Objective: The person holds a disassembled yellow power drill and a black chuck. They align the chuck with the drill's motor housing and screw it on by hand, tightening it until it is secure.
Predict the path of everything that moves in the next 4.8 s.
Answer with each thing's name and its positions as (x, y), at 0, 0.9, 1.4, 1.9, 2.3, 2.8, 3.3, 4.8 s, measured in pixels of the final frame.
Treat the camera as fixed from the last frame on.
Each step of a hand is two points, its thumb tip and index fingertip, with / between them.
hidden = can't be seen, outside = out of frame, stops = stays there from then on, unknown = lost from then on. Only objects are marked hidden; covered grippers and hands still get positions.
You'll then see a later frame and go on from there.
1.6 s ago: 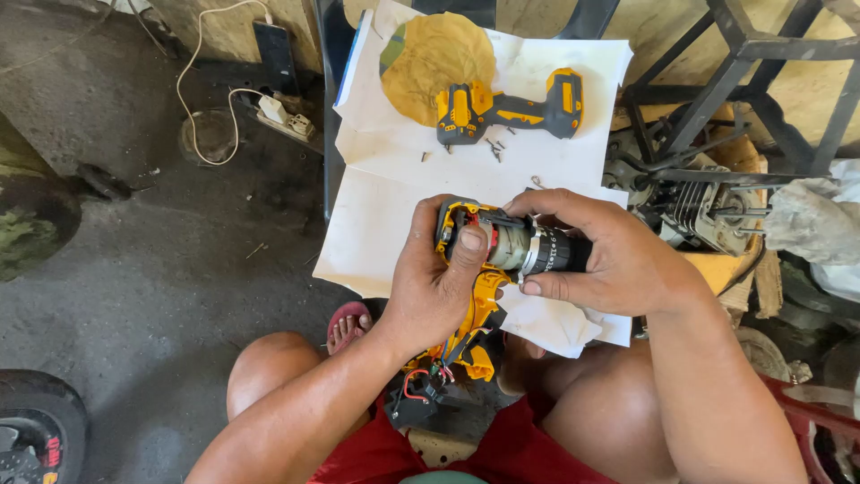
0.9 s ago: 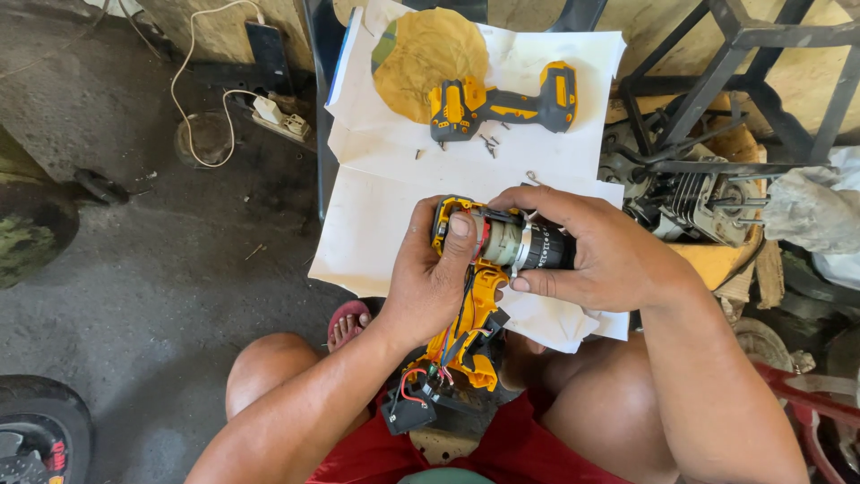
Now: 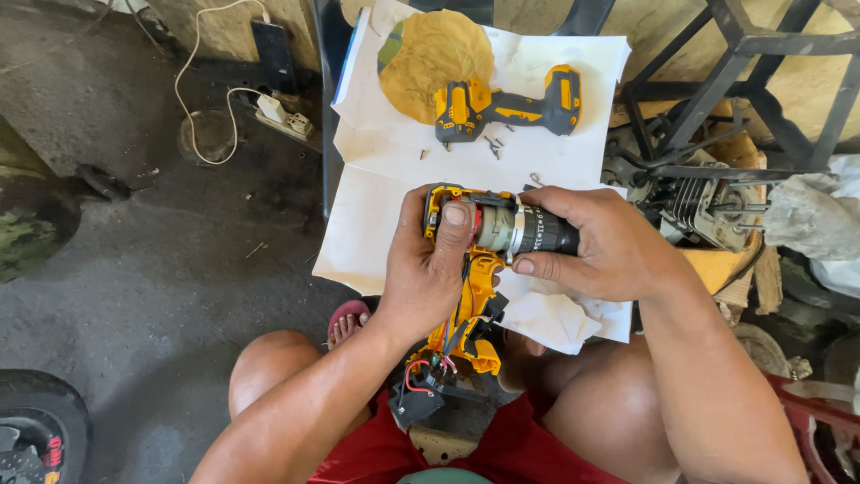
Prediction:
black drill chuck with gearbox: (537, 230) (536, 232) (548, 226) (539, 221) (543, 222) (533, 209) (520, 187) (504, 178)
drill motor with red ring and wiring: (476, 225) (467, 217) (482, 213) (473, 207) (478, 208) (471, 194) (464, 179) (448, 182)
open yellow drill housing half: (466, 296) (463, 296) (468, 294) (468, 290) (472, 288) (467, 277) (459, 256) (449, 253)
small black plastic slider: (492, 199) (495, 197) (510, 191) (502, 185) (508, 186) (499, 174) (484, 159) (420, 124)
metal hose clamp: (516, 229) (518, 228) (536, 221) (526, 215) (529, 218) (517, 204) (502, 184) (489, 177)
left hand: (461, 208)/(464, 197) (494, 241)/(464, 191) (494, 242)/(458, 162) (493, 239)/(462, 176) (497, 244)/(473, 178) (494, 234)/(455, 174) (455, 148)/(443, 156) (424, 131)/(422, 118)
right hand: (520, 265)/(511, 212) (510, 263)/(517, 204) (516, 265)/(522, 199) (508, 254)/(515, 194) (514, 256)/(519, 205) (505, 240)/(517, 183) (496, 216)/(507, 159) (489, 194)/(494, 151)

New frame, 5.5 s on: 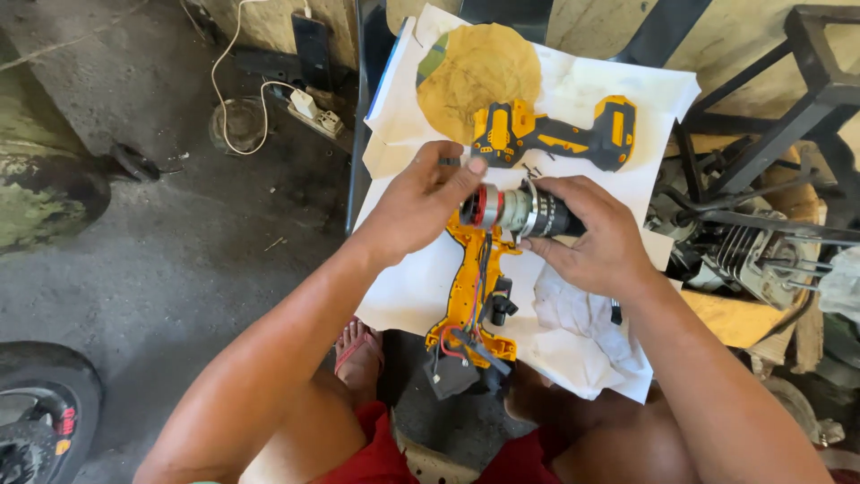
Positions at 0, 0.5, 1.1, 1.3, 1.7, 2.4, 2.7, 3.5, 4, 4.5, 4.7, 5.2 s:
black drill chuck with gearbox: (548, 215) (561, 216) (566, 215) (570, 218) (570, 217) (566, 216) (564, 209) (559, 212) (571, 209) (582, 211) (579, 206) (549, 203)
drill motor with red ring and wiring: (488, 207) (501, 199) (497, 200) (501, 203) (497, 198) (501, 209) (492, 202) (498, 203) (493, 202) (499, 205) (506, 205) (474, 194)
metal hose clamp: (531, 211) (540, 208) (541, 210) (544, 212) (542, 208) (543, 210) (531, 204) (537, 208) (547, 202) (556, 206) (549, 205) (513, 202)
left hand: (482, 159)/(465, 158) (502, 186)/(501, 179) (496, 179)/(506, 187) (505, 187)/(508, 192) (528, 203)/(514, 186) (507, 171)/(510, 193) (490, 157)/(499, 196) (511, 163)/(508, 191) (542, 234)/(518, 184) (550, 246)/(526, 194) (501, 165)/(517, 190) (462, 148)/(495, 182)
right hand: (520, 236)/(535, 184) (532, 241)/(552, 189) (540, 243)/(555, 193) (545, 247)/(559, 194) (559, 230)/(560, 198) (578, 210)/(571, 189) (556, 225)/(568, 176) (570, 202)/(559, 200) (579, 190)/(568, 207) (579, 231)/(571, 187) (575, 227)/(576, 180) (587, 203)/(570, 201)

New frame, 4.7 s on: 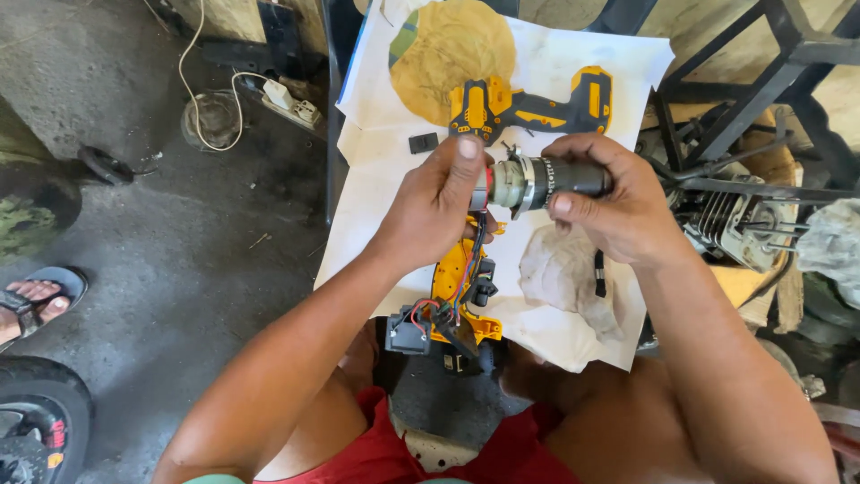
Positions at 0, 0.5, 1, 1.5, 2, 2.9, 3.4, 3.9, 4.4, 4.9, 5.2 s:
black drill chuck with gearbox: (556, 181) (526, 181) (524, 181) (544, 186) (553, 187) (544, 187) (553, 205) (537, 191) (546, 211) (562, 211) (559, 210)
drill motor with red ring and wiring: (481, 184) (451, 176) (452, 177) (471, 183) (467, 178) (457, 174) (483, 186) (474, 177) (483, 193) (488, 211) (487, 212)
metal hose clamp: (527, 183) (490, 182) (492, 178) (513, 184) (522, 185) (508, 183) (532, 202) (524, 187) (517, 188) (506, 211) (498, 212)
left hand: (473, 142)/(493, 169) (435, 129)/(471, 162) (437, 135)/(456, 164) (469, 131)/(484, 174) (507, 197)/(493, 171) (496, 178)/(484, 183) (516, 194)/(504, 194) (517, 186)/(501, 174) (518, 199)/(499, 172) (513, 235)/(530, 159) (513, 240)/(517, 176)
right hand: (553, 203)/(552, 156) (563, 178)/(547, 177) (577, 194)/(572, 145) (539, 206)/(538, 158) (537, 211)/(546, 154) (565, 188)/(552, 165) (540, 243)/(533, 168) (531, 206)/(541, 172) (498, 241)/(512, 161) (537, 225)/(543, 172) (543, 213)/(544, 171)

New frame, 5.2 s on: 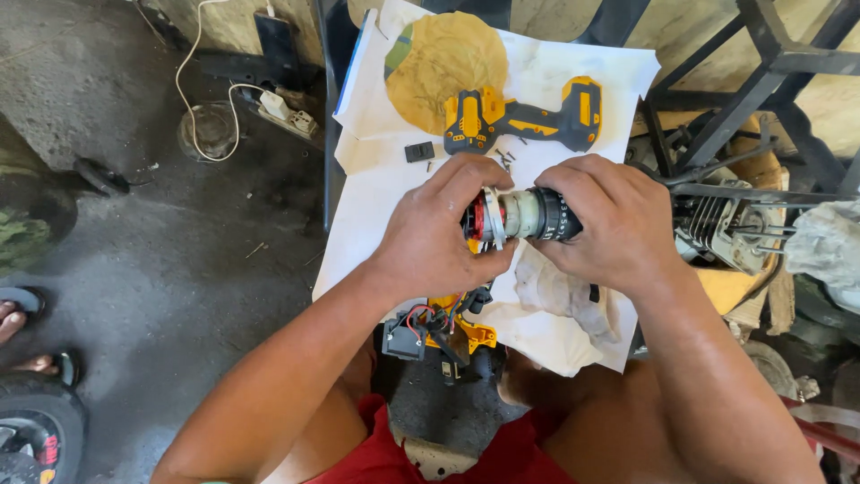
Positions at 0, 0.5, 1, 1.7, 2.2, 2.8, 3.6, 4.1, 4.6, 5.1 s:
black drill chuck with gearbox: (552, 215) (523, 205) (523, 202) (539, 202) (568, 206) stops
drill motor with red ring and wiring: (482, 218) hidden hidden (489, 196) (477, 189) (467, 186) (467, 184) (470, 187) (471, 189) (476, 194)
left hand: (508, 245)/(511, 182) (484, 203)/(490, 175) (491, 213)/(488, 179) (486, 215)/(494, 177) (496, 197)/(492, 175) (490, 192)/(485, 171) (495, 190)/(487, 171) (501, 191)/(488, 173) (503, 193)/(490, 174) (508, 193)/(497, 179)
right hand: (537, 218)/(537, 177) (498, 244)/(518, 176) (508, 234)/(525, 168) (522, 236)/(528, 171) (555, 241)/(563, 176) (559, 243)/(571, 181) (562, 241)/(573, 177) (561, 239)/(574, 177) (560, 242)/(565, 177) (560, 239)/(565, 178)

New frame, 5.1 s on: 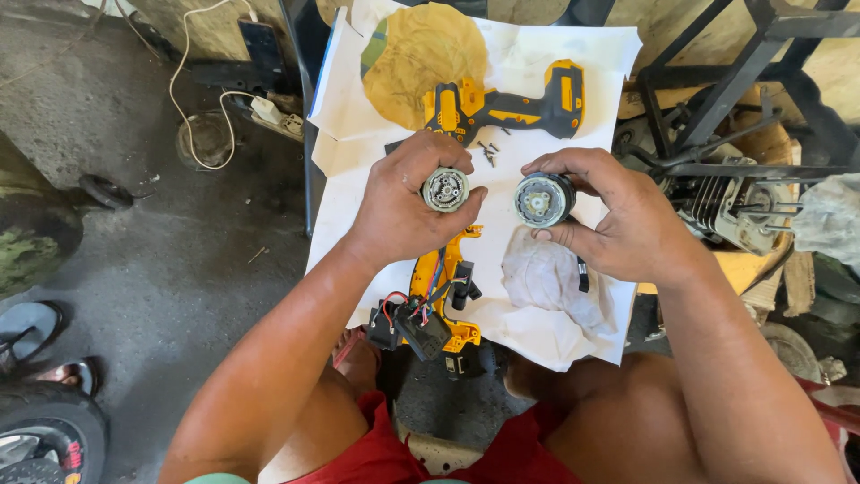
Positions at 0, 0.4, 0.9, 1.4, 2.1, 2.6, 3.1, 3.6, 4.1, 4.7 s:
black drill chuck with gearbox: (544, 200) (544, 200) (543, 202) (543, 202) (549, 194) (554, 192) stops
drill motor with red ring and wiring: (446, 190) (446, 191) (450, 196) (448, 195) (442, 174) (440, 170) (445, 177) (442, 173) (452, 179) (455, 188)
left hand: (480, 187)/(465, 173) (480, 187)/(465, 174) (488, 191)/(471, 177) (485, 189)/(470, 175) (465, 178)/(454, 156) (469, 177)/(454, 156) (481, 186)/(460, 160) (490, 202)/(460, 145) (481, 211)/(466, 149) (481, 217)/(464, 173)
right hand: (539, 230)/(540, 167) (538, 233)/(540, 167) (542, 234)/(538, 170) (546, 232)/(539, 169) (545, 229)/(552, 163) (549, 227)/(557, 163) (543, 227)/(548, 161) (549, 224)/(547, 163) (549, 221)/(546, 163) (553, 223)/(553, 159)

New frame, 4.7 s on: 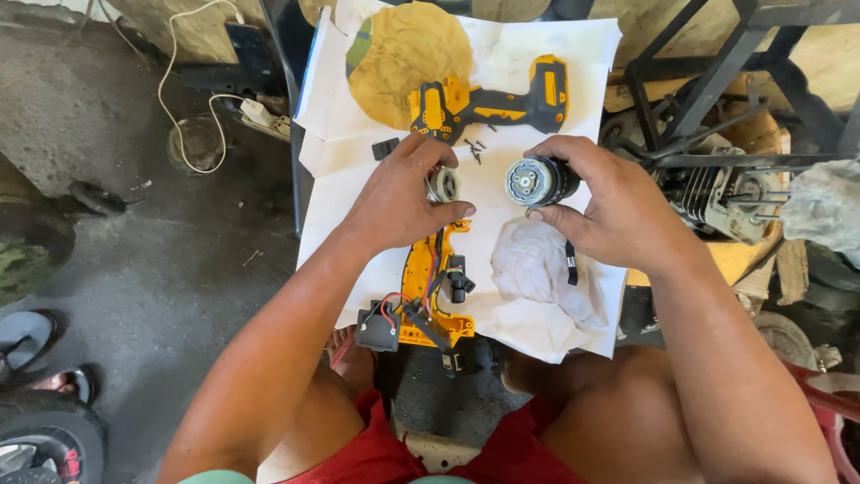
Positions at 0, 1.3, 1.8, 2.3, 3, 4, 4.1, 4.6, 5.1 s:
black drill chuck with gearbox: (540, 180) (536, 215) (543, 211) (504, 216) (510, 223) (515, 229) (512, 227) (491, 246) (459, 246)
left hand: (470, 214)/(451, 171) (520, 236)/(508, 229) (515, 264)/(483, 193) (498, 248)/(478, 186) (490, 249)/(481, 189) (484, 245)/(481, 198) (482, 241)/(479, 196) (446, 248)/(498, 186) (482, 280)/(463, 193)
right hand: (540, 217)/(538, 154) (523, 245)/(532, 179) (521, 251)/(561, 173) (581, 237)/(583, 190) (578, 253)/(580, 214) (561, 304)/(588, 199) (555, 278)/(567, 216) (502, 284)/(522, 238) (453, 291)/(490, 228)

